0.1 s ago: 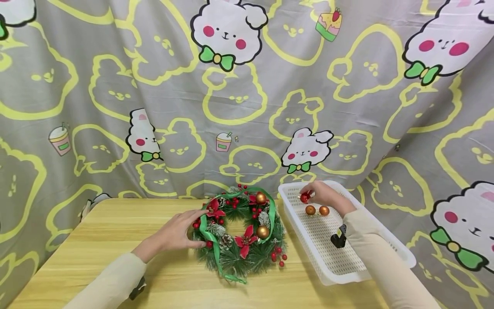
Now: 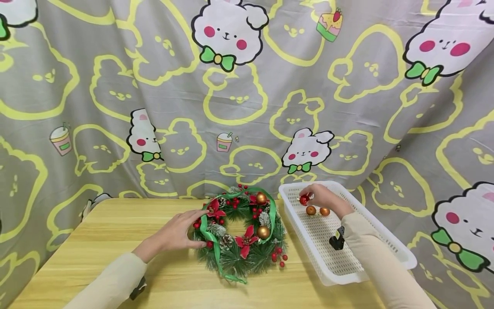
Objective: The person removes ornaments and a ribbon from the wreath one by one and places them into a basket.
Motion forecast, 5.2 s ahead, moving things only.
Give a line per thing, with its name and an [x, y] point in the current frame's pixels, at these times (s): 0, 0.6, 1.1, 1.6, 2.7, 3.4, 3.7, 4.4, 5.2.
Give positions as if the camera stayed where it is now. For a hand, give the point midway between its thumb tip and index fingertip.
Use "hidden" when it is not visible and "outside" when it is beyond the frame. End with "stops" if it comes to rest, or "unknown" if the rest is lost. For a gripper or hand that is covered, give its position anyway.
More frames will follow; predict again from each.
red ball ornament: [304, 199] [301, 203] [300, 204] [300, 207] stops
right hand: [305, 201] [301, 204] [302, 206] [302, 208] [301, 212] [301, 211] [302, 210] [304, 207] [302, 191]

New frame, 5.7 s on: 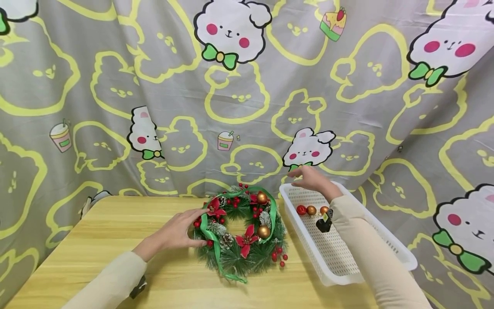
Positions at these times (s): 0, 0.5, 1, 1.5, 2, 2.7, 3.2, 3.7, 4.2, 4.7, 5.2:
gold ball ornament: [262, 198] [262, 198] [262, 198] [262, 198] [261, 198] [261, 198] [261, 198] [262, 198] [266, 197] [273, 192] [286, 188]
right hand: [291, 181] [274, 184] [264, 191] [261, 196] [260, 198] [260, 200] [260, 199] [261, 198] [265, 196] [271, 192] [285, 188]

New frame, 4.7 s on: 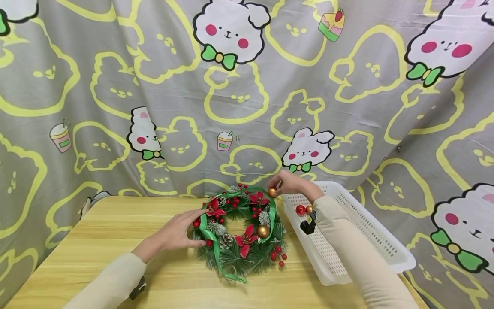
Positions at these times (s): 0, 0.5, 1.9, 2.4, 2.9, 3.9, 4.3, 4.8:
gold ball ornament: [272, 192] [285, 188] [329, 203] [331, 208] [330, 211] stops
right hand: [271, 192] [284, 188] [331, 204] [333, 209] [333, 213] [330, 213] stops

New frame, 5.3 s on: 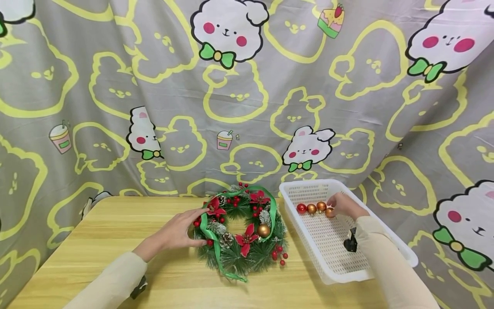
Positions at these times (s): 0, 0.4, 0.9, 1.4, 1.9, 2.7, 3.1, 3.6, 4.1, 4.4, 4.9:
right hand: [331, 212] [333, 211] [331, 208] [323, 202] [307, 190] [276, 196] [264, 210] [256, 229] [258, 235] stops

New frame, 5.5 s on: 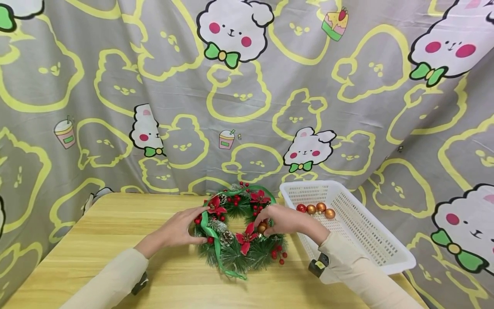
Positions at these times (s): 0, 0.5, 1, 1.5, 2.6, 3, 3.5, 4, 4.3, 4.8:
gold ball ornament: [262, 227] [263, 221] [259, 221] [253, 219] [281, 191] [300, 188] [316, 187] [319, 197] [317, 201] [312, 207]
right hand: [260, 234] [260, 226] [257, 227] [251, 224] [278, 196] [298, 190] [314, 190] [318, 200] [316, 205] [311, 211]

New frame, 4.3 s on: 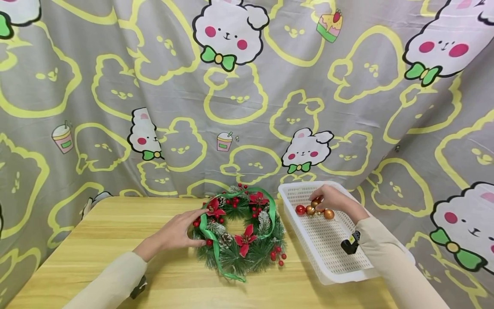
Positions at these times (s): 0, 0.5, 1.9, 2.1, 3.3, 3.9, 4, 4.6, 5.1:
gold ball ornament: [315, 202] [310, 208] [304, 214] [303, 217] [303, 216] [303, 215] [303, 215] [303, 215] hidden
right hand: [315, 206] [310, 211] [306, 219] [306, 220] [305, 219] [306, 212] [305, 208] [284, 186] [254, 186]

